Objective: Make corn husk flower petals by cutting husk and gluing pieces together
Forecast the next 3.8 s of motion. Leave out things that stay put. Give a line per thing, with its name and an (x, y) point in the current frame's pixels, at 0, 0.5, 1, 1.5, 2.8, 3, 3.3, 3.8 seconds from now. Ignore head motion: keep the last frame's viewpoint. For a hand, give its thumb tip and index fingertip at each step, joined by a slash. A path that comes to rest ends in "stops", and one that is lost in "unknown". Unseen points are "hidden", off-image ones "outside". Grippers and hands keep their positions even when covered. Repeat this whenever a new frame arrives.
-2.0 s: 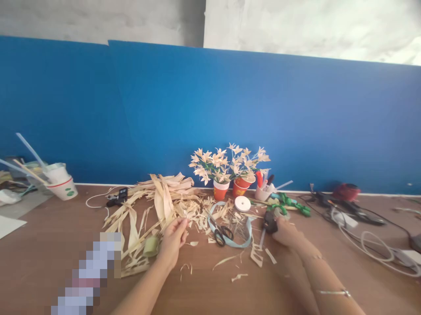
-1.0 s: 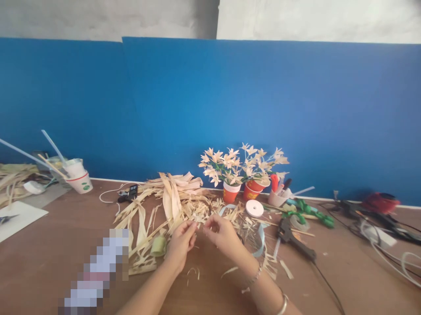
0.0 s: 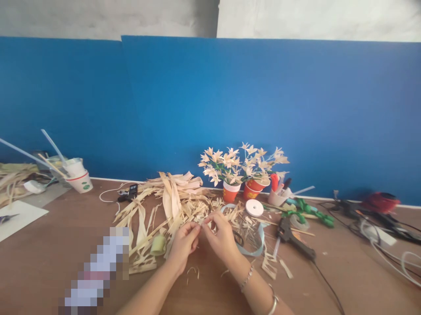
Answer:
left hand: (202, 225)/(201, 232) (203, 226)/(201, 233) (202, 226)/(200, 233) (202, 229)/(202, 227) (200, 232)/(201, 236) (199, 234)/(203, 235) (199, 235)/(203, 236) (197, 231)/(198, 233)
right hand: (208, 224)/(206, 226) (207, 225)/(206, 227) (208, 222)/(207, 218) (209, 222)/(207, 224) (205, 233)/(202, 230) (204, 233)/(200, 233) (202, 233)/(199, 233) (203, 230)/(203, 235)

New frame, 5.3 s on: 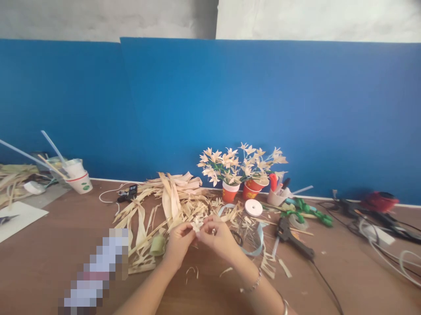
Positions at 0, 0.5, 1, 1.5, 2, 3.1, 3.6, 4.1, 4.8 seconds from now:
small corn husk flower: (197, 227) (197, 228) (198, 226) (193, 221) (190, 219) (196, 224) (200, 230) stops
black-handled scissors: (236, 238) (231, 238) (227, 238) (225, 232) (234, 229) (221, 242) (221, 256) stops
left hand: (200, 229)/(199, 232) (200, 231)/(199, 235) (199, 230)/(199, 234) (198, 225)/(193, 228) (193, 222)/(189, 223) (200, 230)/(198, 226) (199, 234)/(201, 233) (200, 233)/(203, 232) (200, 231)/(200, 233)
right hand: (199, 232)/(202, 239) (200, 231)/(203, 238) (231, 227)/(229, 230) (234, 239)/(228, 233) (241, 238)/(231, 231) (229, 246)/(221, 241) (227, 262)/(221, 242) (209, 235)/(209, 237) (207, 231)/(209, 234)

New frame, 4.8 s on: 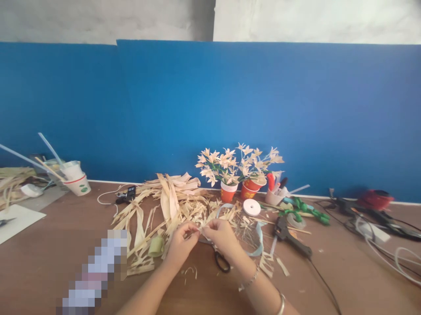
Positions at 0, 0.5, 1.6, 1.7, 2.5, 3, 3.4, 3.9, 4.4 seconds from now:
small corn husk flower: (201, 230) (202, 230) (203, 235) (202, 233) (202, 233) (204, 239) stops
left hand: (198, 231)/(198, 234) (201, 230)/(200, 233) (202, 231)/(200, 233) (200, 229)/(198, 232) (199, 234)/(199, 241) (204, 240)/(202, 244) (203, 237)/(200, 243) stops

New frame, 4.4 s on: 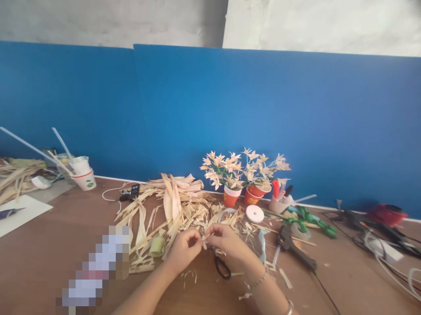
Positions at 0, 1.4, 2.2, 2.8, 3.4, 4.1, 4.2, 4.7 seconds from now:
small corn husk flower: (204, 241) (206, 233) (228, 215) hidden hidden hidden hidden hidden
black-handled scissors: (220, 262) (220, 262) (220, 262) (223, 268) (229, 287) (239, 299) stops
curled pale green husk piece: (157, 246) (157, 246) (157, 246) (158, 244) (159, 241) (192, 224) (195, 226) (194, 228)
left hand: (202, 241)/(200, 247) (204, 236)/(201, 244) (201, 238)/(204, 227) (184, 223)/(190, 213) (163, 229)/(167, 220) (188, 226)/(186, 213) (188, 225)/(187, 220) (190, 230)/(189, 233)
right hand: (207, 241)/(206, 240) (210, 235)/(213, 238) (233, 211)/(228, 208) (226, 255)/(219, 245) (220, 242)/(214, 244) (190, 227)/(188, 231) stops

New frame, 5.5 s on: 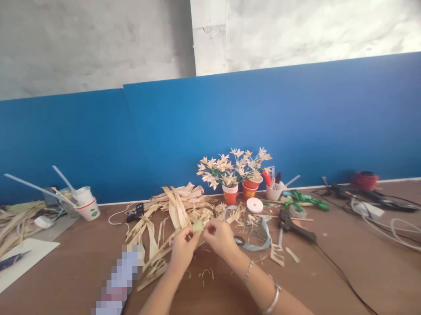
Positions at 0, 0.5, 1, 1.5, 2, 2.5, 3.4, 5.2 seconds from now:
curled pale green husk piece: (197, 227) (172, 235) (167, 234) stops
thin corn husk strip: hidden (219, 211) (200, 230) (197, 232) (196, 226) (213, 222) (197, 232) (200, 234)
left hand: (200, 231)/(197, 239) (169, 221)/(165, 226) (202, 229)/(202, 232) (199, 233)/(198, 240) (190, 226)/(190, 234) (193, 238)/(196, 238) (190, 222)/(190, 223) (202, 233)/(199, 236)
right hand: (210, 229)/(209, 232) (224, 209)/(223, 214) (203, 236)/(203, 241) (203, 236)/(199, 237) (206, 226)/(206, 231) (216, 219)/(216, 224) (208, 239)/(211, 244) (206, 235)/(200, 240)

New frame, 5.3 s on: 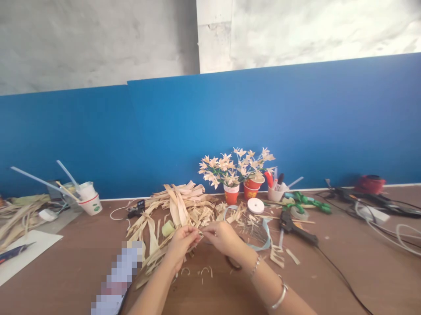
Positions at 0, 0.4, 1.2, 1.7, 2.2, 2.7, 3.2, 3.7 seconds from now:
thin corn husk strip: (201, 232) (199, 233) (202, 228) (205, 225) (204, 225) (202, 222) (196, 231) (199, 234)
left hand: (202, 231)/(198, 234) (197, 223)/(199, 242) (201, 228)/(199, 235) (198, 230)/(199, 233) (196, 231)/(199, 234) (192, 229)/(189, 223) (197, 224)/(197, 233) (200, 242)/(199, 249)
right hand: (205, 232)/(202, 238) (206, 235)/(201, 241) (206, 221)/(211, 234) (211, 213)/(217, 230) (211, 216)/(214, 225) (213, 214)/(214, 225) (201, 233)/(201, 240) (205, 242)/(204, 246)

